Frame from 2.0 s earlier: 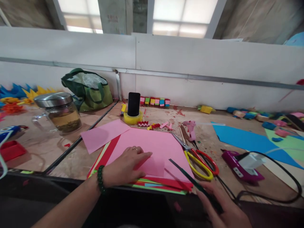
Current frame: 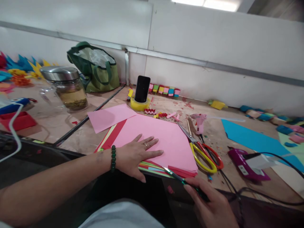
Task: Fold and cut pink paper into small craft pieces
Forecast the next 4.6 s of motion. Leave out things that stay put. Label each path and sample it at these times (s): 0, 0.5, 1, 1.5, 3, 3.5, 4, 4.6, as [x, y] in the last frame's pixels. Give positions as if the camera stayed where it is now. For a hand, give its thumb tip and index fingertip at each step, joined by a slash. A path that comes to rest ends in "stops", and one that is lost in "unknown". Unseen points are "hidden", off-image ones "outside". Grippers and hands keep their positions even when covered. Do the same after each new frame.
green craft knife: [184, 182] [180, 179] [184, 181] [180, 180] [167, 175] [174, 174] [182, 173] [172, 173]
narrow folded pink paper strip: [158, 158] [157, 158] [153, 158] hidden [151, 157] [151, 156] [157, 158] [152, 156]
left hand: [146, 184]/[164, 152] [147, 185]/[164, 152] [142, 184]/[158, 148] unknown
right hand: [189, 187]/[185, 184] [185, 186]/[181, 181] [187, 185]/[184, 181] [183, 186]/[180, 183] [174, 183]/[172, 179] unknown

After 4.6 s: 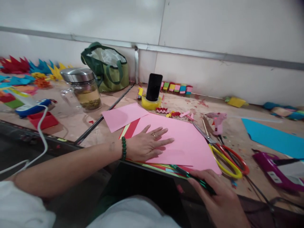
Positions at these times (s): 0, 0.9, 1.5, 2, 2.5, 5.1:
green craft knife: [191, 177] [177, 172] [164, 177] [209, 150] [206, 152] [199, 125]
narrow folded pink paper strip: [169, 158] [167, 157] [166, 157] [168, 154] [167, 151] [133, 112]
pink paper sheet: [124, 117] [124, 117] [124, 117] [124, 117] [124, 117] [174, 151]
right hand: [192, 179]/[189, 174] [184, 178]/[181, 175] [175, 186]/[172, 185] [216, 156]/[213, 150] [209, 157]/[206, 153] [204, 165]/[200, 151]

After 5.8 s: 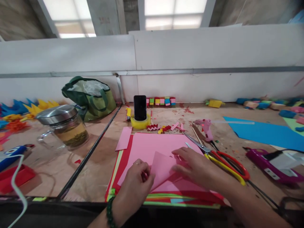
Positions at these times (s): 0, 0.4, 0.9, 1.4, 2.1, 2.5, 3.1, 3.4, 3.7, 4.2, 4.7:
pink paper sheet: [161, 171] [160, 171] [156, 165] [154, 181] [156, 165] [159, 166] [158, 170] [157, 170] [157, 172] [157, 168] [155, 169]
left hand: [152, 172]/[149, 179] [150, 173]/[149, 176] [149, 173]/[150, 171] [160, 166]/[157, 159] [154, 149]/[151, 153] [155, 151]/[153, 154] [156, 153]/[152, 157] [155, 154]/[150, 159] [155, 155]/[149, 160] [153, 151]/[147, 156] [150, 156]/[137, 161]
right hand: [172, 164]/[171, 154] [161, 163]/[169, 158] [160, 162]/[169, 158] [167, 169]/[171, 171] [188, 143]/[191, 128] [176, 145]/[185, 129] [189, 146]/[198, 130] [196, 147]/[207, 131] [198, 150]/[211, 131] [196, 147]/[208, 131] [198, 152]/[211, 129]

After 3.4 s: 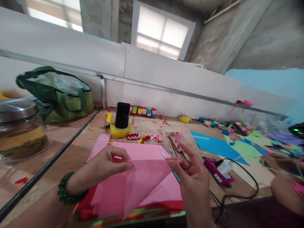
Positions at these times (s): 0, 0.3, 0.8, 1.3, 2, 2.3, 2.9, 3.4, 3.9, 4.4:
pink paper sheet: [134, 182] [135, 184] [135, 180] [133, 182] [129, 184] [130, 185] [131, 188] [133, 186] [132, 190] [129, 192]
left hand: [135, 165]/[129, 171] [134, 166]/[127, 172] [134, 162]/[125, 168] [130, 168]/[114, 173] [128, 165]/[116, 173] [130, 166]/[118, 174] [130, 169]/[119, 176] [129, 169]/[117, 175] [129, 172]/[123, 176] [128, 170]/[121, 176]
right hand: [171, 158]/[180, 143] [173, 160]/[183, 143] [171, 157]/[180, 143] [173, 162]/[182, 142] [193, 154]/[189, 142] [176, 161]/[184, 146] [182, 164]/[194, 147] [183, 168]/[197, 148] [182, 164]/[194, 149] [180, 164]/[193, 148]

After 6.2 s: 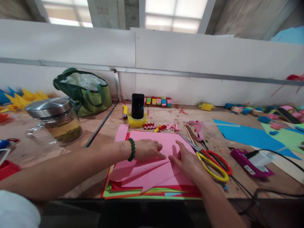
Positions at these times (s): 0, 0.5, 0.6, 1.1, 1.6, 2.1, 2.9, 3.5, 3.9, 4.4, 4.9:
pink paper sheet: [151, 166] [155, 171] [161, 170] [150, 165] [151, 164] [152, 162] [135, 156] [160, 185] [159, 167] [157, 159] [157, 158]
left hand: [155, 155]/[165, 159] [158, 175]/[162, 165] [157, 174]/[159, 165] [133, 193]/[142, 177] [132, 199]/[137, 184] [127, 204]/[132, 188] [118, 186]/[108, 160] [139, 182]/[148, 177] [130, 170]/[147, 165] [143, 158]/[136, 164] [145, 158]/[135, 160]
right hand: [172, 155]/[176, 141] [172, 155]/[176, 141] [172, 155]/[176, 141] [169, 154]/[175, 140] [174, 155]/[177, 140] [174, 154]/[177, 140] [147, 147]/[150, 146] [178, 184]/[167, 175] [185, 173]/[169, 167] [170, 163]/[176, 171] [169, 159]/[173, 148]

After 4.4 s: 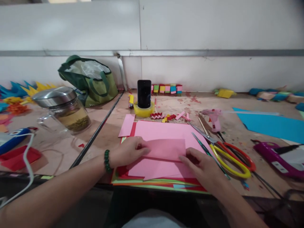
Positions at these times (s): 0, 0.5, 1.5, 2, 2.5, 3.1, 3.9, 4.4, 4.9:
pink paper sheet: [165, 150] [166, 149] [164, 148] [164, 149] [164, 149] [164, 149] [164, 151] [161, 151] [172, 152]
left hand: [150, 148]/[143, 154] [153, 148]/[142, 150] [151, 145]/[140, 151] [150, 148]/[142, 153] [150, 149]/[144, 146] [151, 157]/[159, 156] [140, 158]/[149, 156] [141, 159]/[142, 161] [164, 164]/[164, 137]
right hand: [180, 155]/[187, 163] [179, 151]/[183, 139] [179, 152]/[182, 141] [179, 153]/[181, 142] [179, 153]/[180, 143] [180, 152]/[181, 144] [194, 171]/[181, 172] [181, 167]/[172, 166] [200, 171]/[186, 169]

